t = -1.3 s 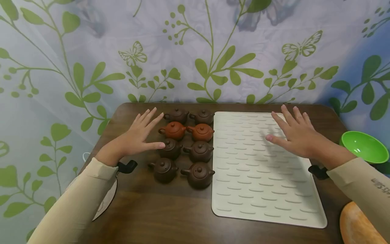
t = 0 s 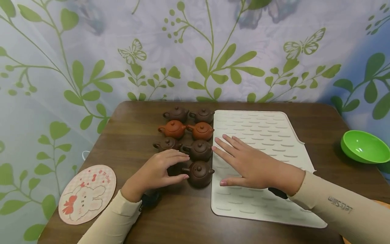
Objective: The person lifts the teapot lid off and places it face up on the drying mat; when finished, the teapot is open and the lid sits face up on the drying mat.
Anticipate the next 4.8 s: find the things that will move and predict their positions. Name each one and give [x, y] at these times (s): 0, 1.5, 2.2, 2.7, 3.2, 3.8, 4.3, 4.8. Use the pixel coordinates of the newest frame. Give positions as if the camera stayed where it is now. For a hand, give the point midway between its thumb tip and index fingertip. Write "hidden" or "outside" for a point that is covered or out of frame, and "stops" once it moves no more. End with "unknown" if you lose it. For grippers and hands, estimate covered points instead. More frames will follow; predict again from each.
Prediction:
dark brown teapot lid: [199, 169] [198, 170] [198, 171] [199, 171] [198, 169] [204, 165] [218, 157] [234, 153]
right hand: [219, 166] [200, 170] [200, 171] [200, 170] [199, 168] [206, 164] [219, 158] [235, 152]

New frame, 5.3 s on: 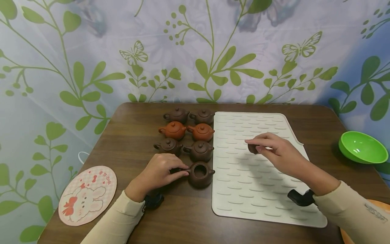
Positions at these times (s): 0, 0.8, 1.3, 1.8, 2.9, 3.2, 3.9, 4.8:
dark brown teapot lid: [253, 148] [277, 144] [280, 154] [285, 161] [285, 165] [285, 166] stops
right hand: [254, 145] [276, 148] [278, 158] [285, 166] [288, 170] [288, 170] [286, 164] [265, 154]

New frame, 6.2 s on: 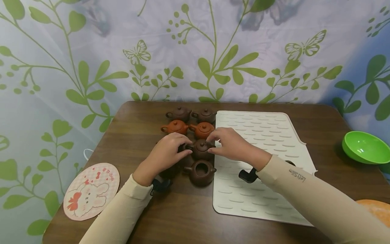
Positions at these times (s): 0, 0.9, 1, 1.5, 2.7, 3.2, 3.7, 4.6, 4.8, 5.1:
right hand: [211, 147] [202, 145] [202, 146] [202, 147] [203, 145] [202, 146] [203, 145] [203, 139] [203, 140] [207, 139]

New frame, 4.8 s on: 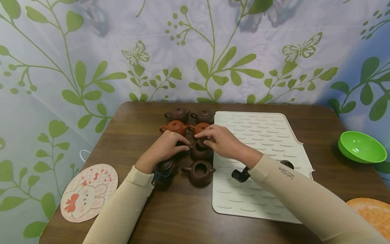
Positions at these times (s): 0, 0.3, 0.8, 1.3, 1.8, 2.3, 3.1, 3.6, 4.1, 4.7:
dark brown teapot lid: [203, 142] [207, 140] [218, 137] [238, 136] [257, 136] [272, 137] [279, 147] [280, 152] stops
right hand: [203, 140] [207, 139] [218, 141] [238, 140] [258, 139] [271, 138] [279, 149] [282, 153] [283, 150] [271, 138]

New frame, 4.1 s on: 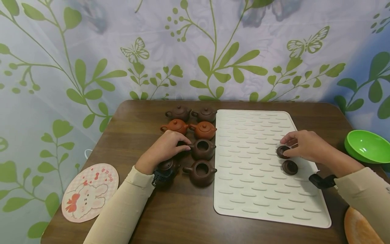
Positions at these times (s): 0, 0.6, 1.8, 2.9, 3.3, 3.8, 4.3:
left hand: [194, 148] [193, 146] [193, 124] stops
right hand: [286, 149] [275, 137] [235, 129] [202, 124] [204, 125] stops

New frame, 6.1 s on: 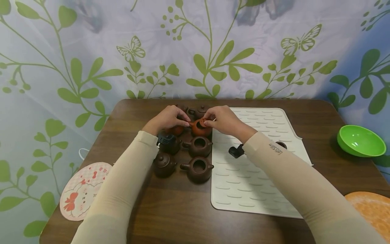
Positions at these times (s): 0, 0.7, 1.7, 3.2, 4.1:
orange-red teapot lid: [206, 122] [218, 121] [232, 119] [261, 121] [267, 125]
right hand: [207, 122] [220, 119] [232, 119] [260, 123] [268, 127]

